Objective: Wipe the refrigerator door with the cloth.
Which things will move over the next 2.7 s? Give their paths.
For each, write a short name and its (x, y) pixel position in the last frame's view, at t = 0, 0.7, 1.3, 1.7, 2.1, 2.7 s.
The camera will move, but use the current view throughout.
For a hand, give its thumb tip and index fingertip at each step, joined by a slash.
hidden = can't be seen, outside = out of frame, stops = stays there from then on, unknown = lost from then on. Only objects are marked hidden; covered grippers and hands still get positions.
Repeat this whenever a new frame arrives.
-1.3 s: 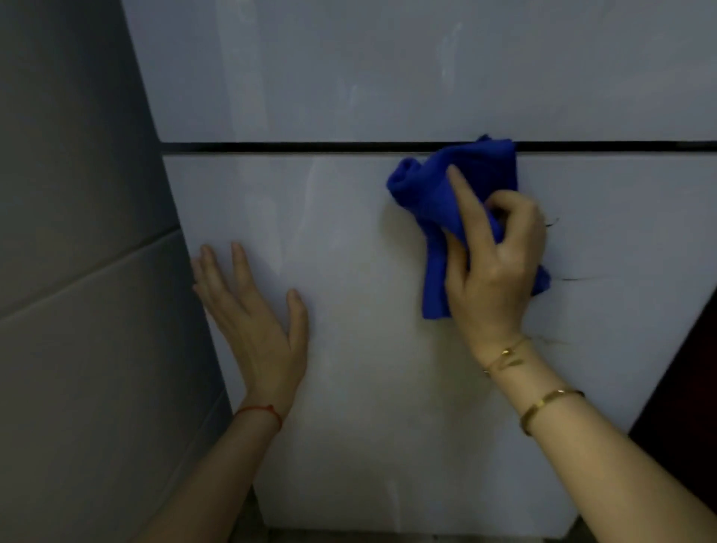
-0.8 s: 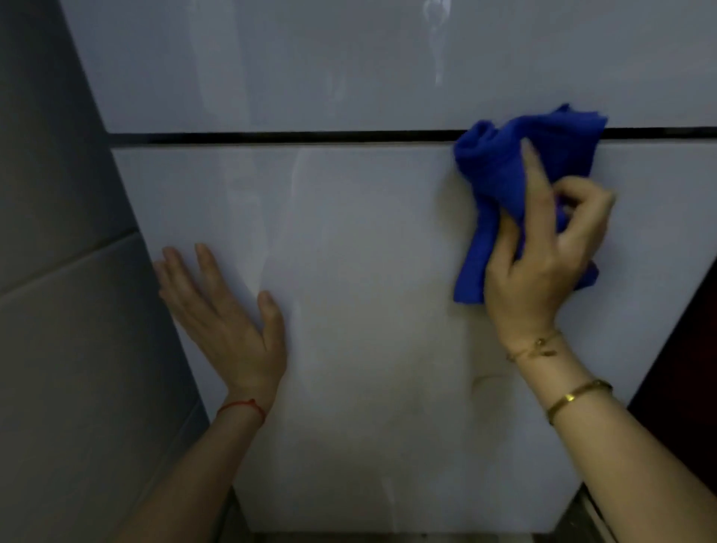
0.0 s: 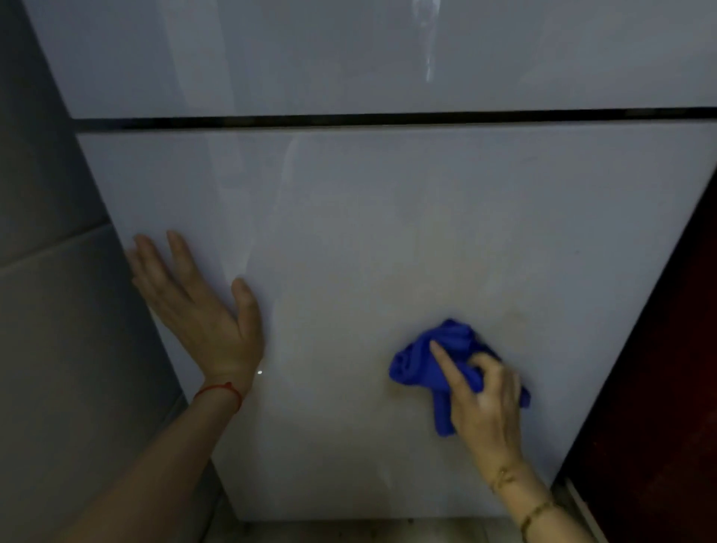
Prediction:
blue cloth: (450, 367) (435, 296) (431, 231) (509, 289) (415, 321) (441, 385)
right hand: (470, 372)/(446, 339) (450, 308)/(434, 273) (437, 252)/(438, 201) (518, 311)/(530, 257) (437, 323)/(404, 293) (462, 390)/(429, 360)

